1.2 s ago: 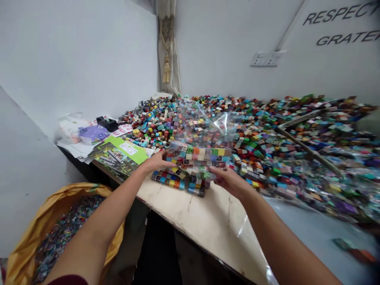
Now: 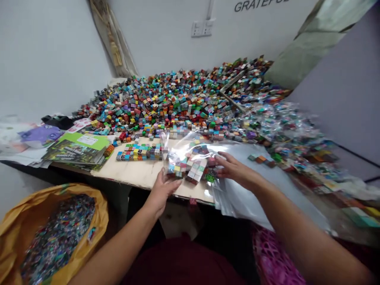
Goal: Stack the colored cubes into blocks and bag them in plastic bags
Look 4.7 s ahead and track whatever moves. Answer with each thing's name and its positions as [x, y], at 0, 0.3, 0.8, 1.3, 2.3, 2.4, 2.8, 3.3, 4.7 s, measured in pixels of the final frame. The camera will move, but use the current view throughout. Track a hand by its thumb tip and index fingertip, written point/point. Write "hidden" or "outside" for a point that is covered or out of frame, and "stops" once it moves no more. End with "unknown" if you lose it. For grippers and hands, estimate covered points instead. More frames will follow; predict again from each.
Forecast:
clear plastic bag: [187, 156] [188, 158] [181, 153] [183, 156] [171, 141] [169, 133] [157, 102] [68, 113] [52, 117]
long multicolored cube block: [140, 153] [140, 153] [140, 153] [140, 153] [140, 153] [140, 153] [140, 153] [140, 153] [144, 160]
left hand: [181, 179]/[170, 168] [172, 183]/[167, 171] [172, 175]/[173, 170] [186, 186]/[187, 179] [160, 118]/[158, 118] [162, 109]/[160, 110] [154, 72]/[145, 75] [93, 122]/[66, 109] [142, 168]/[138, 151]
right hand: [215, 158]/[215, 155] [206, 184]/[213, 166] [186, 175]/[196, 156] [190, 187]/[196, 167] [179, 169]/[184, 153] [180, 169]/[184, 153] [181, 168]/[185, 154] [179, 165]/[179, 151] [150, 165]/[140, 150]

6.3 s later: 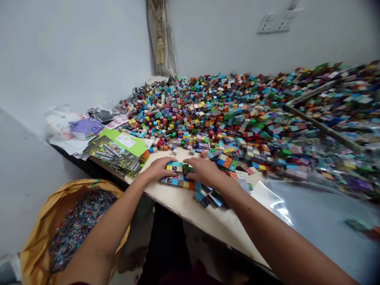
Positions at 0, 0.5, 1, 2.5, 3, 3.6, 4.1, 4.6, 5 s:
long multicolored cube block: [179, 175] [179, 175] [179, 176] [183, 175] [190, 177] [183, 177] [171, 175] [175, 180] [179, 179]
left hand: [176, 174]/[178, 161] [177, 176]/[180, 164] [166, 179]/[163, 163] [175, 174]/[176, 160] [191, 175]/[194, 164] [181, 174]/[185, 165] [152, 167]/[152, 161] [165, 174]/[168, 156] [174, 174]/[180, 164]
right hand: [191, 173]/[185, 163] [188, 175]/[185, 163] [205, 181]/[200, 178] [193, 175]/[193, 165] [207, 182]/[198, 161] [205, 185]/[197, 176] [189, 189]/[182, 177] [199, 195]/[190, 184] [190, 194]/[186, 181]

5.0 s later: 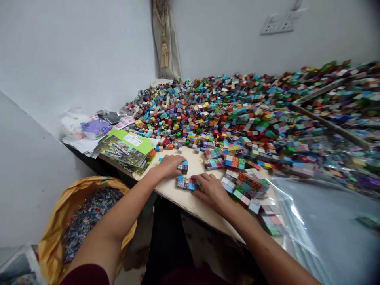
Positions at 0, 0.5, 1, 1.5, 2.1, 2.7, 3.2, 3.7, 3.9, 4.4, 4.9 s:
long multicolored cube block: [184, 176] [180, 177] [181, 178] [183, 178] [178, 176] [174, 174] [171, 173] [168, 173] [168, 172] [172, 176] [176, 177]
left hand: [180, 172]/[185, 161] [170, 180]/[177, 169] [177, 182]/[183, 169] [180, 188]/[183, 175] [190, 207]/[196, 198] [197, 205]/[200, 191] [186, 203]/[191, 194] [151, 174]/[155, 158] [153, 174]/[156, 164] [155, 179]/[159, 165] [151, 178]/[157, 165]
right hand: [196, 191]/[191, 178] [195, 188]/[191, 176] [200, 187]/[196, 171] [211, 189]/[206, 176] [206, 190]/[203, 180] [202, 187]/[200, 179] [189, 178]/[186, 169] [183, 184]/[181, 170] [179, 182]/[178, 171] [185, 187]/[183, 171] [199, 189]/[190, 173]

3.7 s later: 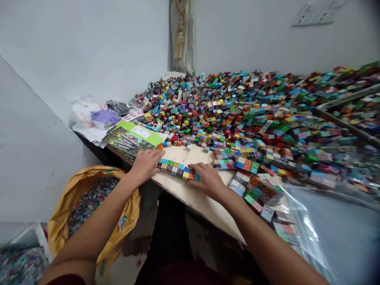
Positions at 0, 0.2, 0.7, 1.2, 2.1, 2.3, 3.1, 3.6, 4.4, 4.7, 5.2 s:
long multicolored cube block: [175, 169] [175, 168] [179, 172] [182, 174] stops
small black cube piece: hidden hidden hidden hidden hidden hidden hidden [218, 207] [207, 204] [208, 205] [211, 206]
small gray and green cube piece: hidden hidden hidden hidden hidden hidden hidden [234, 210] [224, 185] [222, 184] [218, 183]
left hand: [158, 168]/[164, 153] [160, 169]/[164, 159] stops
right hand: [190, 182]/[189, 167] [186, 179]/[186, 168] [192, 185]/[191, 168] [206, 188]/[198, 171] [257, 194]/[248, 187] [270, 215]/[258, 203] [262, 202]/[251, 189] [236, 209]/[227, 193] [219, 188]/[216, 178] [217, 188]/[214, 177] [208, 185]/[206, 170]

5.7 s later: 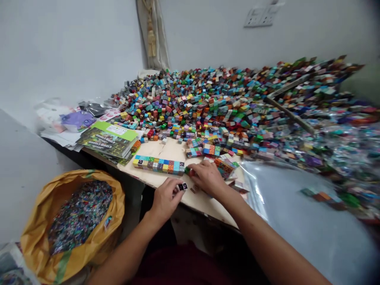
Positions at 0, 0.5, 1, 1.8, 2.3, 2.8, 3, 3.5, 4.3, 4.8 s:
long multicolored cube block: [159, 165] [159, 165] [159, 165] [159, 165] [159, 165] [141, 165] [143, 164] [143, 164] [155, 166] [155, 166]
orange patterned cube block: [226, 165] [226, 165] [223, 170] [216, 166] [163, 156] [137, 158] [137, 157] [136, 158] [140, 158] [139, 157]
small black cube piece: [182, 187] [198, 186] hidden hidden hidden hidden hidden hidden hidden hidden
left hand: [180, 191]/[183, 184] [195, 188]/[201, 178] [183, 185]/[188, 177] [196, 191]/[203, 185] [142, 174]/[136, 160] [137, 167]/[139, 157] [136, 168]/[139, 157] [135, 167]/[138, 159] [131, 166]/[133, 157] [133, 167]/[134, 159]
right hand: [194, 176]/[188, 171] [221, 170]/[222, 155] [221, 172]/[220, 161] [210, 168]/[210, 162] [160, 161]/[160, 151] [136, 166]/[133, 151] [137, 165]/[134, 151] [137, 165]/[133, 151] [147, 165]/[144, 148] [147, 165]/[144, 150]

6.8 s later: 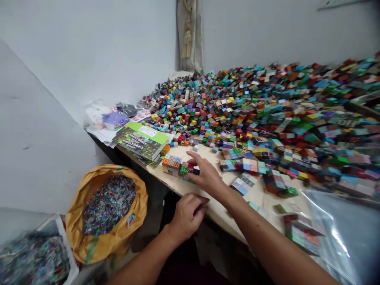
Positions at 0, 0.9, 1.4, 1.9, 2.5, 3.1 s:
green, yellow and blue cube block: [256, 209] [256, 209] [260, 215] [263, 221] [261, 224] [270, 214]
left hand: [204, 208]/[210, 203] [203, 207]/[210, 203] [207, 208]/[212, 203] [231, 222]/[234, 212] [226, 222]/[230, 215] [226, 222]/[230, 217]
right hand: [189, 174]/[186, 153] [182, 172]/[180, 148] [210, 177]/[207, 164] [254, 226]/[247, 196] [256, 231]/[252, 204] [256, 212]/[249, 197]

